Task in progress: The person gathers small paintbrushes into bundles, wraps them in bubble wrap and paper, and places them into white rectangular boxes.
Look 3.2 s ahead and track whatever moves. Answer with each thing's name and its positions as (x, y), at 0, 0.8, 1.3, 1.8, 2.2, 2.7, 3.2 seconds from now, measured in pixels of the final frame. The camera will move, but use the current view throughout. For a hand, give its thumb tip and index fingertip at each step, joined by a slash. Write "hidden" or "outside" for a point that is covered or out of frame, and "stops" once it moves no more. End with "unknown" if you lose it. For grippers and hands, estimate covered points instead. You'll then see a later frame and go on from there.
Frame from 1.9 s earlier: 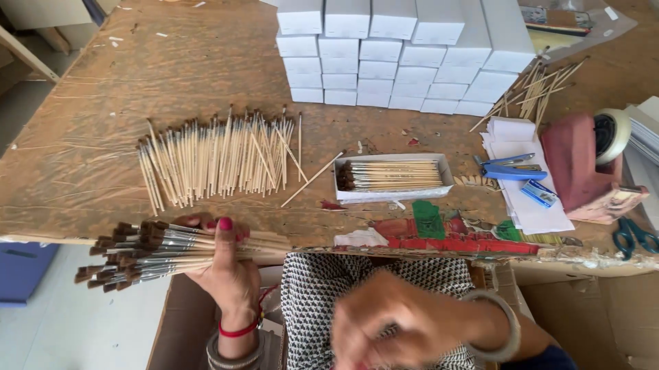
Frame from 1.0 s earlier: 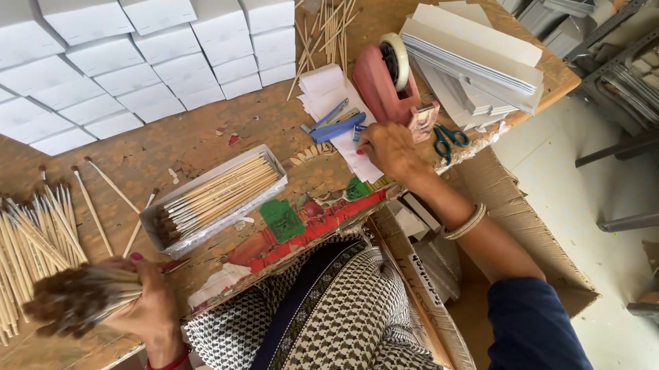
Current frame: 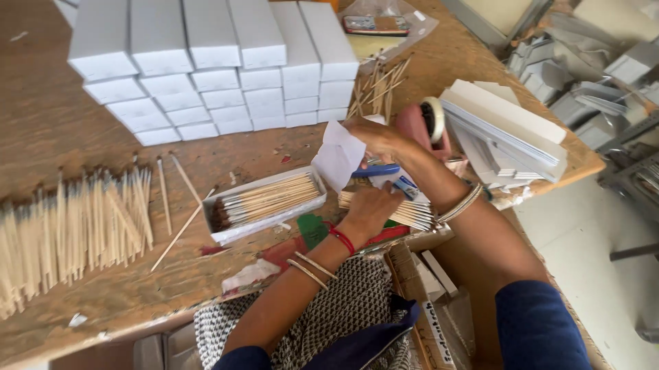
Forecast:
bundle of paintbrushes: (396, 210) (248, 131) (251, 138) (273, 151) (286, 175) (280, 184) (273, 192)
white paper sheet: (339, 154) (305, 164) (302, 166) (284, 184) hidden hidden hidden
left hand: (387, 205)/(394, 197) (263, 158)/(265, 132) (258, 162)/(255, 134) (273, 171)/(270, 151) (294, 197)/(277, 164) (271, 192)/(258, 167) (225, 180)/(225, 175)
right hand: (336, 127)/(340, 147) (258, 189)/(264, 180) (258, 187)/(259, 178) (303, 184)/(307, 173) (325, 161)/(314, 145) (289, 203)/(287, 158) (285, 173)/(289, 159)

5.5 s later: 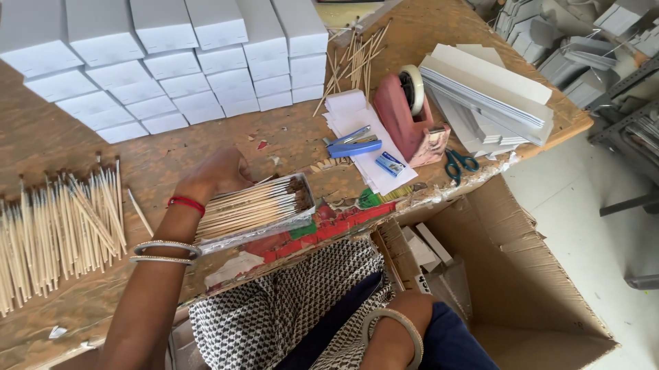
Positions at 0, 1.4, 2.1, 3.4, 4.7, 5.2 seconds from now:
white paper sheet: (369, 146) (369, 146) (373, 149) (285, 166) (260, 208) (257, 207)
left hand: (255, 184)/(246, 181) (279, 181)/(278, 176) (361, 202)/(366, 186) (243, 179)/(244, 177) (287, 216)/(258, 193) (217, 251)/(207, 207)
right hand: outside outside (389, 170)/(385, 168) (334, 135)/(349, 146) (264, 253)/(259, 194) (322, 220)/(281, 183)

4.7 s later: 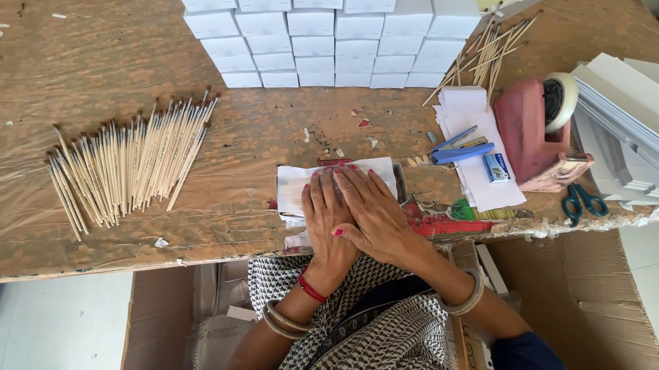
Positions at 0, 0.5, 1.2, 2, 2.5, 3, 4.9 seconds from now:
open white box tray with brushes: (340, 197) (337, 192) (357, 220) (346, 194) (340, 188) stops
white paper sheet: (338, 187) (334, 185) (354, 212) (340, 179) (336, 184) (336, 184) hidden
bubble wrap piece: (295, 220) (295, 220) (363, 250) (346, 213) (330, 168) (336, 186) hidden
left hand: (359, 202)/(338, 171) (289, 217)/(290, 173) (277, 245)/(309, 200) (292, 213)/(303, 200) (293, 175)/(277, 158) (291, 179)/(296, 178) unknown
right hand: (334, 231)/(341, 173) (392, 215)/(363, 168) (427, 233)/(388, 196) (393, 196)/(378, 185) (373, 165)/(377, 161) (380, 167)/(370, 166) (468, 299)/(466, 300)

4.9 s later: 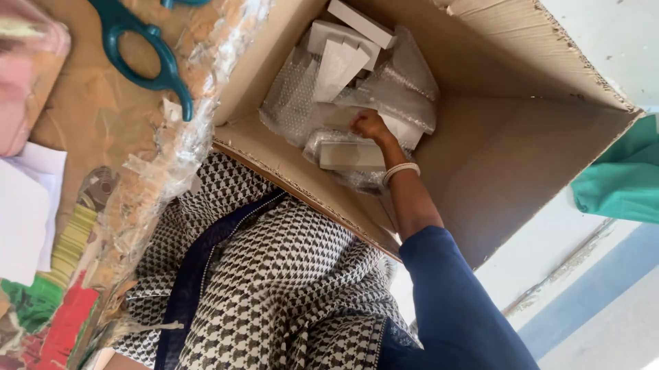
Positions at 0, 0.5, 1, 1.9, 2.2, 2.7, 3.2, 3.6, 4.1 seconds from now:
white box lid: (352, 155) (343, 143) (397, 86) outside outside outside outside outside outside
right hand: (355, 125)/(355, 126) (352, 165)/(360, 150) (423, 94)/(413, 95) outside outside outside outside outside outside

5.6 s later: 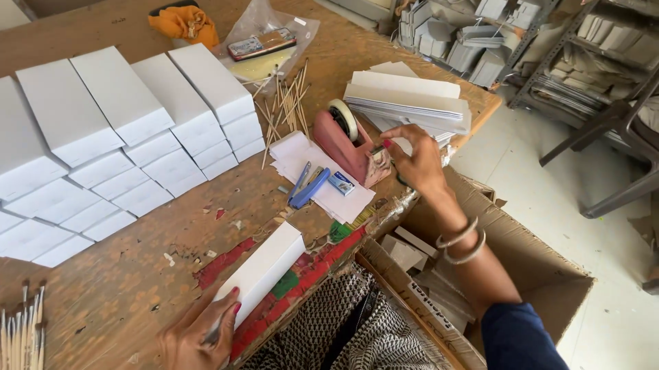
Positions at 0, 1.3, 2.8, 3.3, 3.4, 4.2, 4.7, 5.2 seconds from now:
white box lid: (257, 274) (261, 277) (213, 273) (214, 283) (214, 283) (240, 298) (241, 250) (264, 266)
left hand: (233, 307)/(234, 293) (234, 312)/(237, 284) (211, 267)/(203, 261) (215, 280)/(203, 264) (223, 287)/(213, 268) (256, 335)/(260, 316) (237, 305)/(194, 273) (241, 298)/(242, 289)
right hand: (387, 149)/(382, 142) (287, 256)/(259, 297) (391, 139)/(386, 142) (401, 162)/(399, 163) (394, 179)/(389, 184) (311, 281)/(265, 313) (397, 157)/(395, 148) (383, 147)/(380, 149)

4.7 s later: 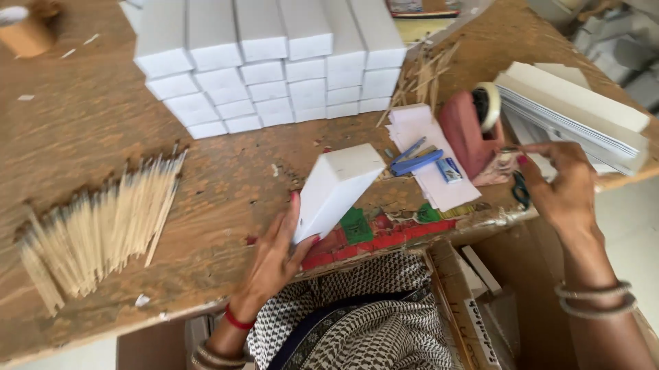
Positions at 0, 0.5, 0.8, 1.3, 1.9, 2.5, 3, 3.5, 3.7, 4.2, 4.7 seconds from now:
white box lid: (335, 192) (345, 216) (347, 214) (350, 211) (346, 220) (284, 200) (293, 199) (296, 199) (294, 200) (322, 226) (313, 212)
left hand: (315, 238)/(292, 195) (317, 235)/(320, 228) (320, 235)/(313, 232) (318, 232)/(323, 225) (304, 251)/(333, 225) (273, 218)/(262, 190) (292, 192)/(290, 183) (290, 195)/(286, 184) (288, 200)/(284, 189) (327, 248)/(315, 239) (312, 250)/(325, 235)
right hand: (521, 161)/(523, 151) (502, 149)/(498, 149) (499, 165)/(498, 167) (405, 224)/(375, 247) (376, 242)/(350, 257) (360, 236)/(362, 210) (501, 150)/(497, 147) (491, 160)/(491, 157) (494, 163)/(492, 162) (397, 222)/(338, 253) (377, 221)/(333, 232)

